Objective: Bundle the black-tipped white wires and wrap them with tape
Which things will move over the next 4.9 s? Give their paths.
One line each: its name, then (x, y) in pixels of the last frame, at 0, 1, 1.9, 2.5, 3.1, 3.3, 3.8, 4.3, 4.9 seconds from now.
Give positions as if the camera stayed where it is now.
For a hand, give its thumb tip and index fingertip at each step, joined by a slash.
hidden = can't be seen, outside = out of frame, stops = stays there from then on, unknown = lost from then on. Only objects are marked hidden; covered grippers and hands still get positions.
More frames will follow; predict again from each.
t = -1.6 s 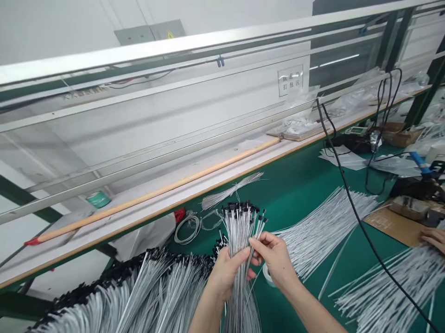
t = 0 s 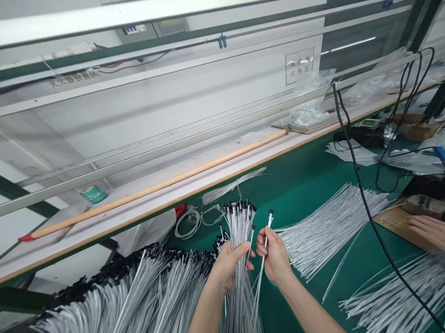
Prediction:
right hand: (265, 225)/(261, 234) (251, 221)/(257, 225) (264, 220)/(262, 233) (251, 221)/(255, 229) (251, 222)/(255, 226) (251, 223)/(255, 226) (258, 224)/(254, 223) (252, 222)/(257, 228) (260, 221)/(260, 231)

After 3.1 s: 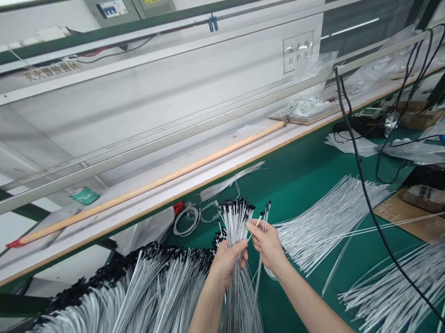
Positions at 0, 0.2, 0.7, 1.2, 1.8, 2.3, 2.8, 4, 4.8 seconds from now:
left hand: (249, 238)/(247, 250) (249, 238)/(247, 252) (248, 238)/(245, 253) (250, 239)/(248, 251) (249, 237)/(248, 241) (250, 240)/(248, 250) (248, 240)/(247, 250) (248, 242)/(247, 252) (247, 239)/(249, 247)
right hand: (248, 221)/(253, 224) (248, 222)/(253, 224) (256, 223)/(251, 221) (249, 221)/(254, 227) (257, 220)/(258, 230) (248, 222)/(252, 229) (250, 224)/(255, 230) (247, 226)/(250, 232) (246, 229)/(253, 237)

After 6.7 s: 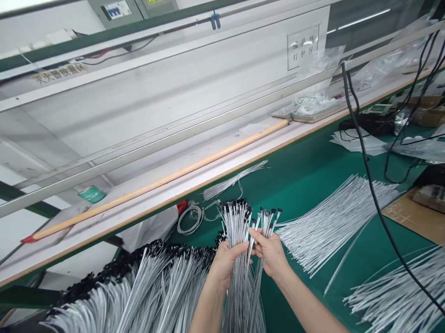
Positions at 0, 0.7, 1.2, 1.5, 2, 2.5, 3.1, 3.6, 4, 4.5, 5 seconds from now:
right hand: (250, 228)/(259, 239) (249, 225)/(253, 234) (254, 224)/(256, 236) (245, 229)/(248, 233) (242, 229)/(247, 234) (246, 230)/(252, 235) (245, 226)/(251, 233) (245, 227)/(252, 234) (248, 227)/(253, 237) (251, 225)/(253, 233) (247, 225)/(253, 238)

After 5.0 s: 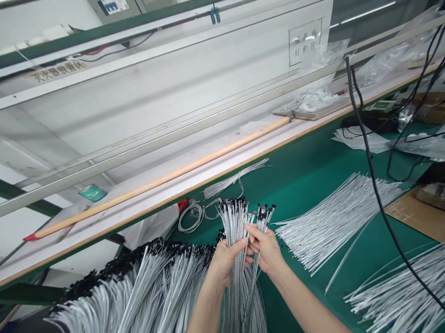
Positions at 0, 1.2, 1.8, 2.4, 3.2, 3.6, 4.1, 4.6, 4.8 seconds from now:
right hand: (247, 224)/(253, 236) (241, 226)/(245, 231) (242, 227)/(250, 232) (245, 227)/(253, 235) (242, 226)/(249, 234) (244, 226)/(249, 233) (248, 226)/(250, 231) (240, 227)/(247, 235) (242, 227)/(250, 239)

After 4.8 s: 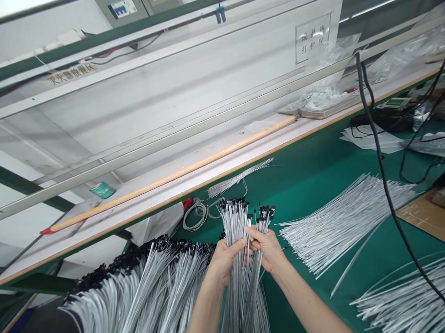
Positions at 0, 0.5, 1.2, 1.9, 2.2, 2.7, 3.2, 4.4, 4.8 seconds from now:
right hand: (246, 226)/(254, 238) (254, 222)/(257, 232) (246, 224)/(256, 237) (244, 223)/(249, 229) (245, 224)/(255, 235) (248, 222)/(254, 234) (246, 223)/(256, 239) (247, 226)/(261, 242) (248, 227)/(261, 243)

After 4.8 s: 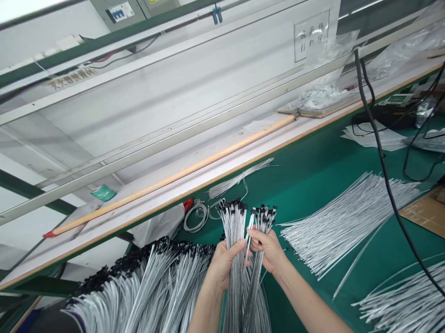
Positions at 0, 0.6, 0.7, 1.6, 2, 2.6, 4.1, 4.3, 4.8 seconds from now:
left hand: (247, 238)/(250, 240) (248, 240)/(253, 240) (248, 240)/(252, 240) (246, 241)/(248, 241) (245, 241)/(249, 241) (247, 245)/(248, 241) (247, 242)/(247, 245) (245, 240)/(244, 249) (247, 240)/(249, 245)
right hand: (247, 229)/(260, 245) (248, 228)/(261, 246) (248, 228)/(261, 246) (250, 229)/(252, 235) (250, 227)/(251, 234) (249, 227)/(252, 231) (250, 224)/(253, 231) (254, 224)/(254, 230) (246, 223)/(253, 235)

